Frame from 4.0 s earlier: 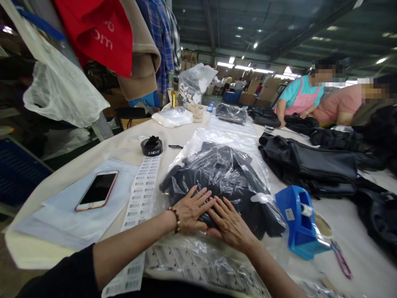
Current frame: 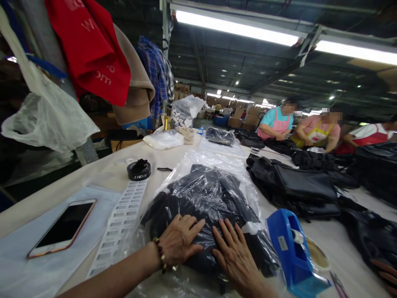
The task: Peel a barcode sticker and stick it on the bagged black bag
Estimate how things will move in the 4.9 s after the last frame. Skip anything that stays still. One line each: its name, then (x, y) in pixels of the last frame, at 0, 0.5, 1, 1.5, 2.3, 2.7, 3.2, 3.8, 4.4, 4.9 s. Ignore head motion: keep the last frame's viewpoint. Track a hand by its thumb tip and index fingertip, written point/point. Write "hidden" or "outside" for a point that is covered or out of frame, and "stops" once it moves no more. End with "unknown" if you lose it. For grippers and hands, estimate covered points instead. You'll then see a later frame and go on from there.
black backpack in clear plastic bag: (206, 211) (206, 216) (206, 217) (204, 219) (202, 218) (199, 214) (200, 215) (198, 215) (200, 214) (201, 214)
left hand: (201, 254)/(205, 225) (198, 269)/(211, 247) (197, 274)/(214, 261) (201, 275)/(215, 260) (202, 293)/(215, 260) (197, 272)/(216, 259) (200, 262)/(216, 257) (200, 263)/(216, 257) (198, 263)/(216, 259) (203, 269)/(216, 259)
right hand: (213, 252)/(211, 229) (225, 262)/(219, 241) outside outside/(200, 291) (219, 287)/(216, 284) (223, 283)/(221, 294) outside outside outside outside

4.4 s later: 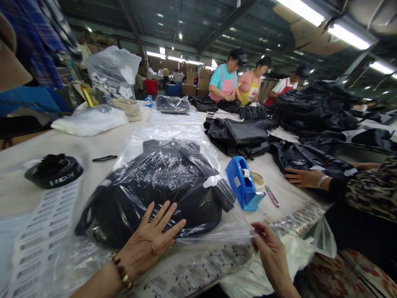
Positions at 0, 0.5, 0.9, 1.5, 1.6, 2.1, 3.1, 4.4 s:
left hand: (169, 233)/(185, 221) (174, 236)/(185, 221) (174, 238)/(184, 228) (181, 229)/(180, 237) (181, 225)/(178, 234) (180, 221)/(176, 231) (181, 221)/(178, 230) (183, 226)/(180, 228)
right hand: (253, 232)/(253, 225) (225, 240)/(219, 239) (220, 227)/(223, 237) (220, 221)/(223, 233) (221, 220)/(223, 231) (233, 216)/(235, 220) unknown

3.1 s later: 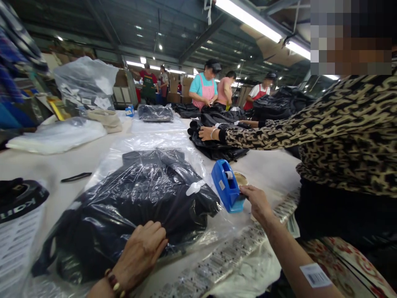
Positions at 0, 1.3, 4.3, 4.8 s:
black backpack in clear plastic bag: (133, 207) (146, 205) (140, 208) (152, 208)
left hand: (164, 236)/(162, 246) (168, 240)/(164, 243) (54, 289)/(49, 289) (58, 276)/(47, 296)

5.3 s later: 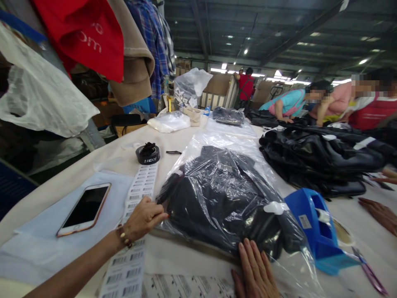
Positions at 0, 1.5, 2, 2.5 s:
right hand: (235, 269)/(241, 247) (368, 284)/(353, 280) outside (186, 251)/(192, 260)

